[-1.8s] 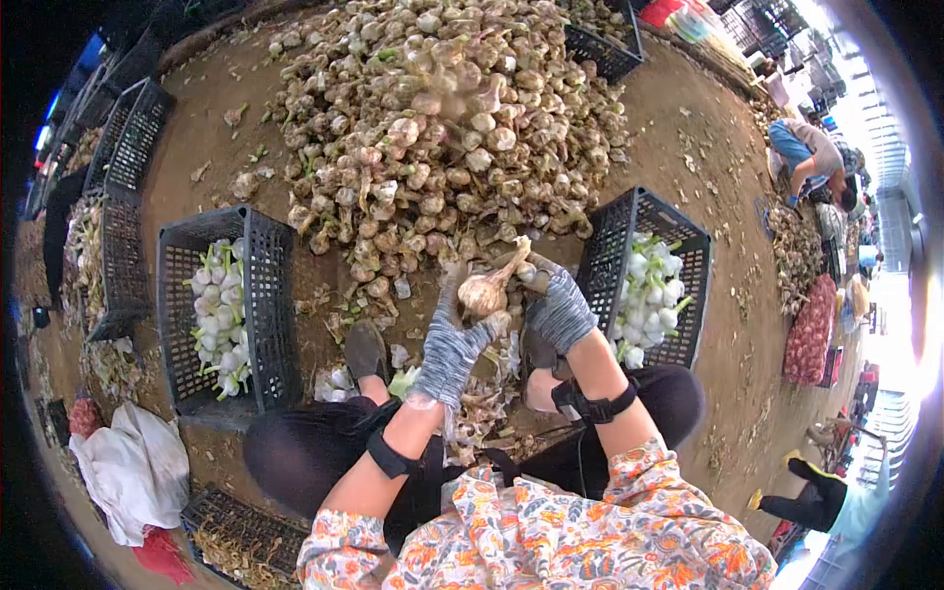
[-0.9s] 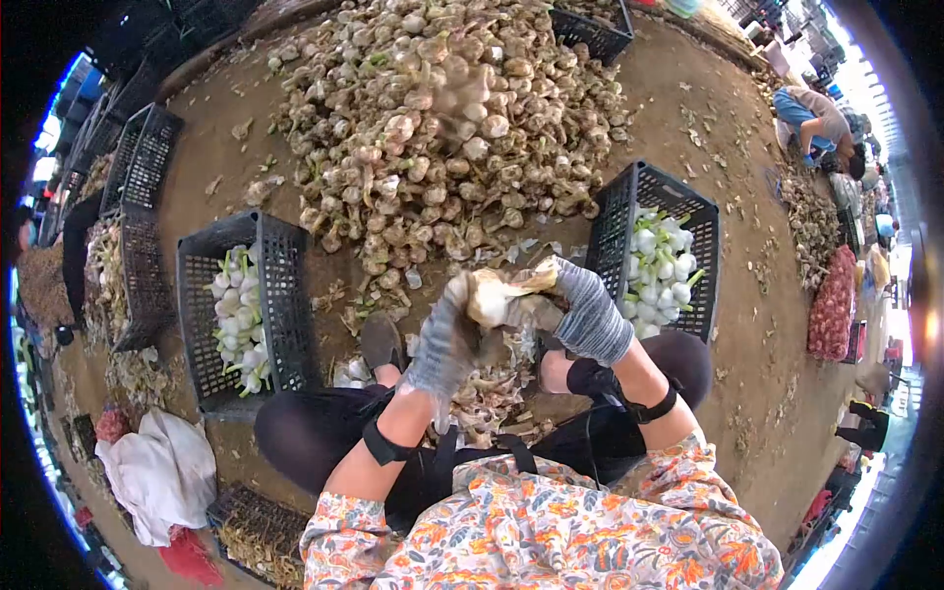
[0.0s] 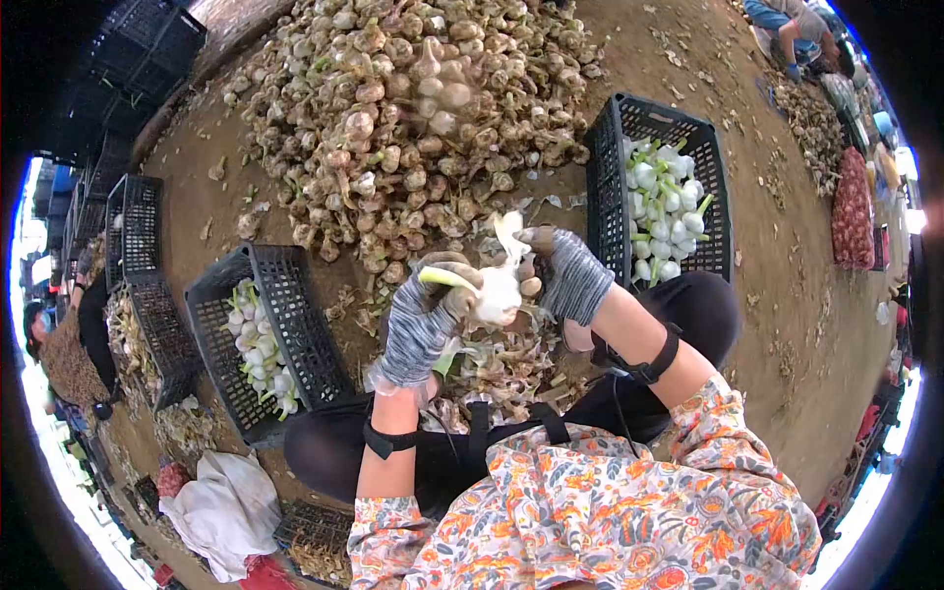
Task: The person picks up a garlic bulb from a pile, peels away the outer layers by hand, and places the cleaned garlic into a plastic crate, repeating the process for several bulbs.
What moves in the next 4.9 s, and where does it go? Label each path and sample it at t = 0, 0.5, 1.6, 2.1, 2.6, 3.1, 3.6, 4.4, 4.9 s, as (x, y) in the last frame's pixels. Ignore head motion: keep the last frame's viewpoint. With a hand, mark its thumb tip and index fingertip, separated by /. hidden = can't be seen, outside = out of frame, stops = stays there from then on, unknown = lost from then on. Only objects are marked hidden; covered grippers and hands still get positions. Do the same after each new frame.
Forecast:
garlic bulb: (497, 294) (448, 259) (472, 293) (472, 278) (470, 281) (448, 280) (695, 213) hidden hidden
garlic bulb: hidden hidden hidden hidden hidden hidden hidden (450, 234) (446, 272)
left hand: (475, 293)/(472, 280) (423, 266)/(442, 253) (461, 270)/(458, 272) (460, 275)/(453, 279) (438, 268)/(442, 264) (426, 257)/(452, 265) (462, 281)/(475, 284) (437, 272)/(401, 254) (431, 278)/(451, 252)
right hand: (520, 231)/(511, 243) (535, 330)/(509, 302) (484, 287)/(497, 267) (506, 264)/(506, 250) (501, 276)/(489, 248) (486, 294)/(484, 242) (613, 215)/(592, 205) (474, 225)/(469, 220) (490, 271)/(480, 248)

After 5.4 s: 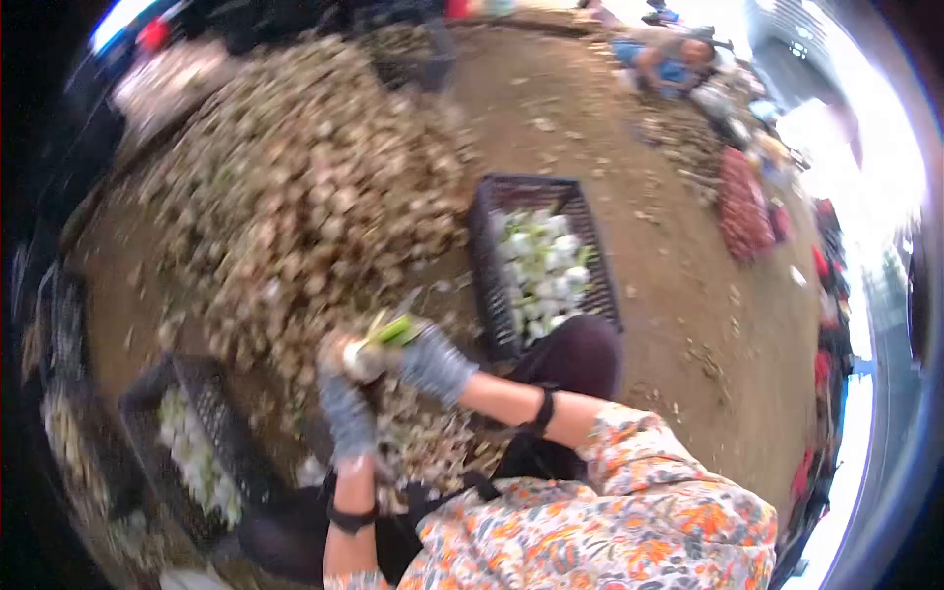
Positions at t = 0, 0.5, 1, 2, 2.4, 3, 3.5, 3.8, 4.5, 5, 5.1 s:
garlic bulb: (358, 358) (372, 362) (375, 385) (407, 361) (364, 337) (379, 348) (379, 361) (391, 363) (394, 367) (379, 357) (385, 357)
left hand: (323, 352)/(347, 337) (379, 356)/(365, 348) (345, 355)/(392, 370) (392, 366)/(387, 352) (339, 348)/(361, 332) (354, 351)/(358, 353) (364, 363)/(354, 355) (366, 351)/(362, 358) (360, 351)/(364, 360) (355, 347)/(379, 350) (358, 348)/(376, 354)
right hand: (372, 356)/(370, 340) (387, 350)/(392, 347) (408, 357)/(405, 357) (440, 298)/(432, 307) (451, 396)/(421, 389) (428, 323)/(422, 311) (404, 360)/(403, 319) (438, 335)/(432, 326) (404, 361)/(409, 341) (432, 345)/(425, 332) (415, 334)/(403, 328)

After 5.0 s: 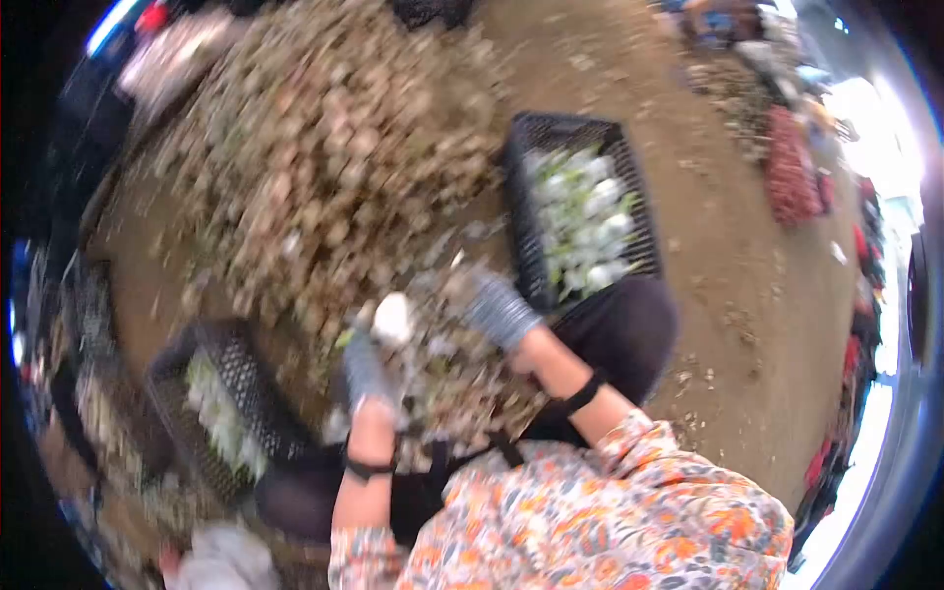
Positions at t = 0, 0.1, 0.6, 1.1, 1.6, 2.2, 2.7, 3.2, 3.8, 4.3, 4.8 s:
garlic bulb: (392, 319) (401, 317) (568, 218) hidden hidden hidden hidden hidden hidden hidden hidden
garlic bulb: hidden hidden hidden hidden (386, 275) (325, 288) (341, 279) (347, 300) (360, 301) (360, 338) (335, 278)
left hand: (366, 309)/(393, 311) (372, 308)/(392, 313) (385, 311)/(363, 307) (383, 289)/(370, 278) (404, 296)/(372, 265) (337, 327)/(310, 266) (358, 315)/(314, 257) (302, 279)/(342, 272) (354, 304)/(326, 278) (315, 349)/(324, 310) (304, 296)/(318, 283)
right hand: (456, 301)/(448, 286) (432, 293)/(420, 285) (507, 240)/(485, 234) (387, 276)/(396, 277) (401, 259)/(406, 260) (373, 274)/(364, 250) (384, 271)/(382, 258) (399, 294)/(379, 272) (398, 292)/(383, 271) (409, 256)/(380, 270) (366, 282)/(379, 285)

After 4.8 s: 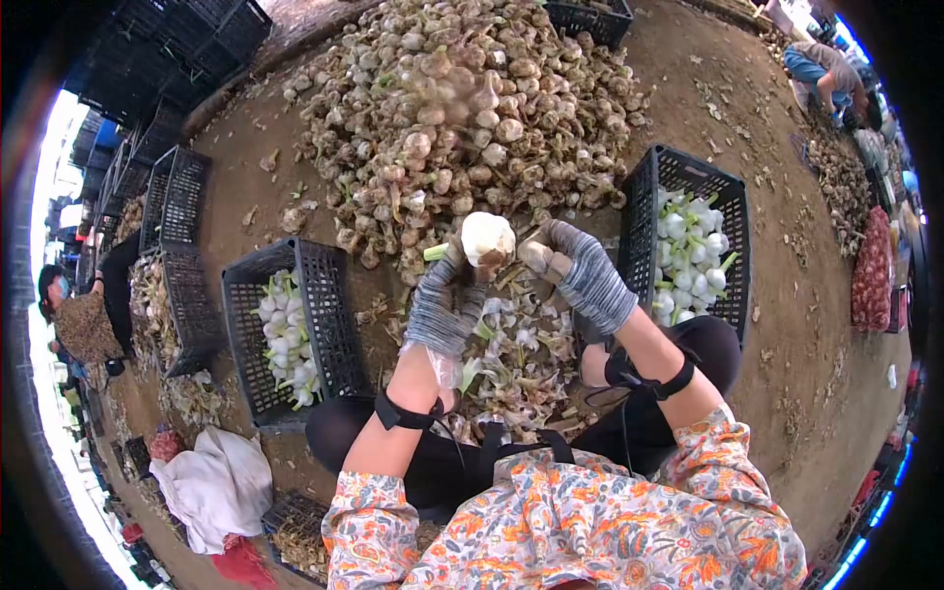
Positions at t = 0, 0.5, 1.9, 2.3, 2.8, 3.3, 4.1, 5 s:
garlic bulb: (487, 239) (502, 253) (494, 276) (616, 257) hidden hidden hidden hidden
garlic bulb: hidden hidden hidden hidden hidden hidden (494, 276) (513, 298)
left hand: (454, 245)/(467, 239) (471, 248)/(479, 249) (474, 247)/(474, 264) (418, 253)/(448, 255) (450, 275)/(472, 275) (427, 272)/(426, 265) (517, 324)/(483, 245) (505, 283)/(501, 269)
right hand: (528, 251)/(531, 258) (523, 257)/(524, 252) (515, 263)/(511, 238) (644, 249)/(619, 240) (461, 223)/(460, 205) (463, 207)/(469, 206) (537, 269)/(537, 248) (546, 286)/(534, 275)

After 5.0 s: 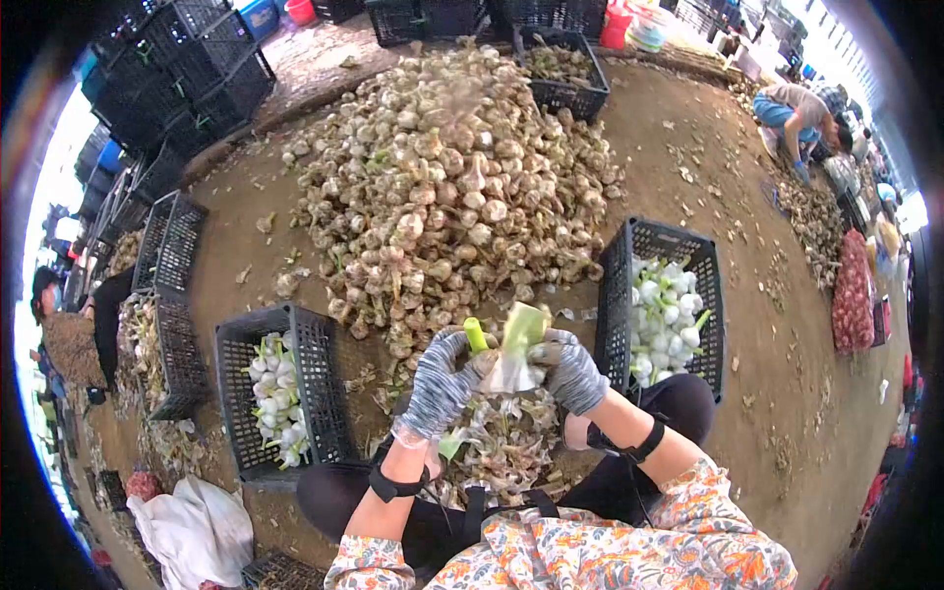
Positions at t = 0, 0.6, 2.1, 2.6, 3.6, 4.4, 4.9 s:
garlic bulb: (499, 369) (490, 377) (495, 344) (493, 338) (489, 373) (487, 365) (474, 366)
left hand: (492, 356)/(488, 343) (465, 356)/(483, 344) (468, 334)/(468, 328) (472, 335)/(467, 326) (485, 339)/(473, 347) (477, 337)/(465, 351) (449, 330)/(461, 334)
right hand: (528, 358)/(517, 348) (546, 320)/(533, 325) (516, 337)/(512, 333) (518, 337)/(515, 332) (496, 373)/(506, 353) (515, 358)/(519, 343) (531, 346)/(531, 338)

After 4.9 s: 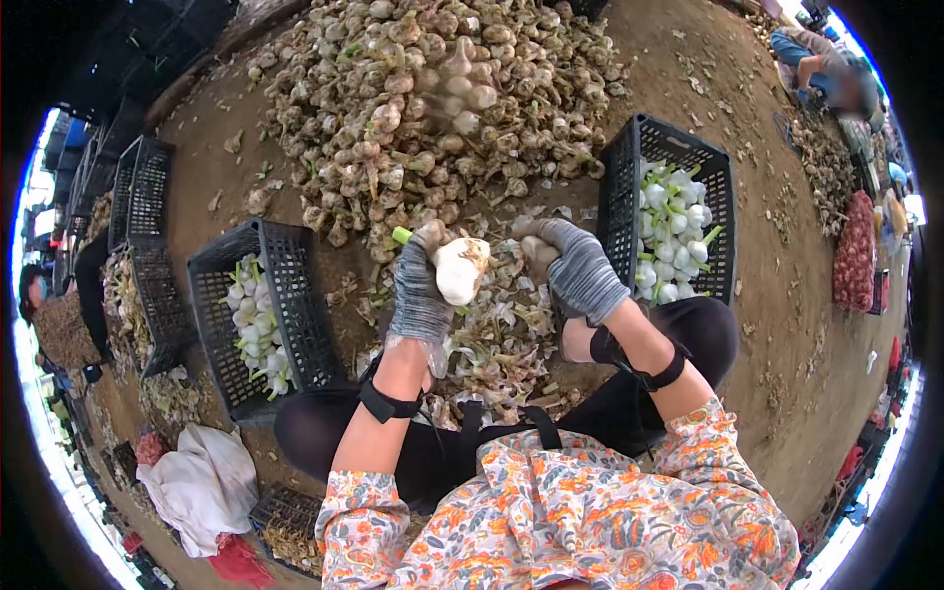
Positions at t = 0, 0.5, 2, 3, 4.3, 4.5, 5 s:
garlic bulb: (460, 270) (474, 273) (454, 270) (499, 278) hidden hidden hidden
garlic bulb: hidden hidden hidden hidden (444, 183) (435, 224) (486, 267)
left hand: (428, 227)/(443, 231) (442, 237)/(445, 238) (417, 236)/(420, 234) (466, 247)/(470, 252) (437, 252)/(427, 242) (461, 251)/(406, 208) (516, 302)/(468, 237)
right hand: (530, 246)/(529, 236) (511, 257)/(502, 253) (510, 271)/(501, 245) (506, 265)/(496, 254) (446, 172)/(451, 163) (458, 203)/(461, 194) (508, 247)/(510, 245)

